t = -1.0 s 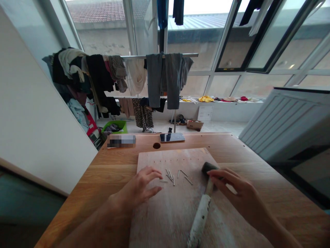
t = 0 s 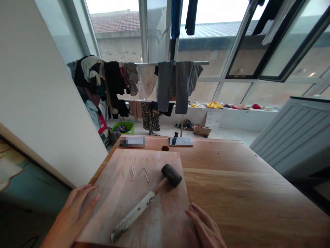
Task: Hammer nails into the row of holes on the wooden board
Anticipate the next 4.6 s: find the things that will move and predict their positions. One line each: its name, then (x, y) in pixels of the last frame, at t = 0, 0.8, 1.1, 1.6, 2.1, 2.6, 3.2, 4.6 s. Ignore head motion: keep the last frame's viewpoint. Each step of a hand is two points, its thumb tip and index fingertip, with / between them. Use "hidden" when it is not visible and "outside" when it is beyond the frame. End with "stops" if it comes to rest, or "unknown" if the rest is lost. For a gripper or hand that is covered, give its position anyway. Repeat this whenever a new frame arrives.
plywood board with holes: (140, 193) (154, 198) (172, 200) (174, 193) stops
black rubber mallet: (158, 189) (158, 189) (158, 189) (158, 189) (213, 198) (222, 194) (223, 196) (216, 175)
steel nail: hidden hidden hidden hidden hidden (190, 185) (197, 166) (194, 161)
left hand: (96, 197)/(97, 190) (116, 211)/(115, 201) (131, 209)/(132, 200) (164, 182)/(173, 179) (173, 182)/(180, 178) (185, 183)/(185, 186) (199, 166)/(201, 166) (194, 162)/(197, 158)

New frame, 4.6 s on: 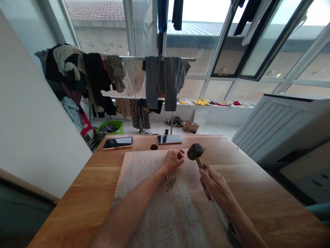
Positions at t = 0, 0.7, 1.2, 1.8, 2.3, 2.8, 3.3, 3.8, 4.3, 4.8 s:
black rubber mallet: (203, 171) (196, 169) (200, 174) (200, 175) (199, 175) (198, 174) (194, 168) (188, 168) (197, 172) (200, 181)
steel nail: hidden hidden hidden (178, 169) (177, 157) stops
steel nail: (120, 184) (120, 184) (120, 184) (120, 184) (120, 184) (120, 184) (120, 184) (120, 184) (120, 184) (164, 168)
left hand: (183, 160)/(185, 155) (182, 161)/(187, 153) (170, 172)/(169, 168) (173, 175)/(178, 174) (178, 157)/(179, 156) (177, 157)/(178, 157) (176, 157)/(177, 153) (174, 158)/(179, 150) (175, 158)/(174, 152) (161, 173)/(167, 169)
right hand: (199, 170)/(195, 167) (192, 167)/(189, 163) (197, 171)/(193, 172) (198, 172)/(193, 170) (195, 171)/(194, 166) (194, 171)/(194, 170) (189, 164)/(189, 161) (183, 164)/(183, 162) (192, 169)/(191, 165) (197, 181)/(195, 175)

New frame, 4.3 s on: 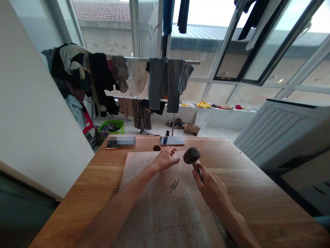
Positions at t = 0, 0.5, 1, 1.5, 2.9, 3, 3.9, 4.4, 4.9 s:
black rubber mallet: (200, 174) (202, 183) (202, 184) (203, 184) (200, 186) (200, 186) (200, 187) (197, 185) (183, 170)
steel nail: (162, 174) (167, 169) (171, 158) stops
steel nail: hidden hidden hidden hidden hidden (175, 181) (163, 158) stops
left hand: (178, 160)/(177, 154) (164, 174)/(170, 171) (172, 156)/(173, 155) (171, 160)/(173, 160) (174, 181)/(170, 180) (176, 186)/(170, 185) (160, 159)/(164, 162) (164, 161)/(166, 161) (165, 160)/(166, 161)
right hand: (195, 171)/(194, 167) (200, 184)/(198, 177) (200, 184)/(198, 178) (201, 183)/(198, 178) (198, 186)/(196, 180) (198, 187)/(196, 181) (199, 188)/(195, 181) (195, 186)/(193, 180) (178, 166)/(177, 162)

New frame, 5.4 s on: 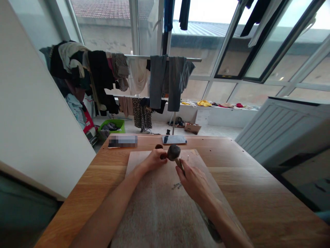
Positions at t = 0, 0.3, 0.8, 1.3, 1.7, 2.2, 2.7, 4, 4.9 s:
black rubber mallet: (183, 171) (197, 180) (202, 185) (202, 185) (202, 185) (195, 180) (176, 170) (200, 184) (200, 184)
steel nail: hidden hidden (180, 184) (160, 158) stops
steel nail: hidden hidden hidden (176, 187) (176, 187) (176, 187) hidden (176, 188) (156, 159)
left hand: (166, 160)/(169, 160) (172, 169)/(170, 167) (179, 188)/(177, 187) (157, 158)/(160, 160) (161, 159)/(163, 161) (161, 160)/(162, 160) (162, 161)/(163, 161) (175, 189)/(173, 188) (153, 160)/(155, 162)
right hand: (179, 167)/(178, 163) (194, 180)/(193, 173) (200, 184)/(197, 178) (200, 185)/(197, 178) (200, 185)/(197, 177) (192, 178)/(190, 172) (170, 165)/(170, 161) (197, 184)/(195, 177) (197, 184)/(195, 177)

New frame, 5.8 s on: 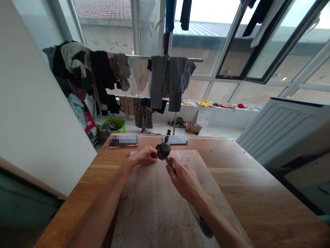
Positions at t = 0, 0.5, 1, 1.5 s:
black rubber mallet: (174, 170) (171, 171) (204, 186) (203, 186)
left hand: (155, 161)/(156, 162) (155, 161)/(155, 161) (170, 167)/(173, 167) (187, 192)/(182, 193)
right hand: (169, 166)/(168, 161) (166, 167)/(165, 165) (202, 187)/(199, 181) (202, 187)/(199, 180)

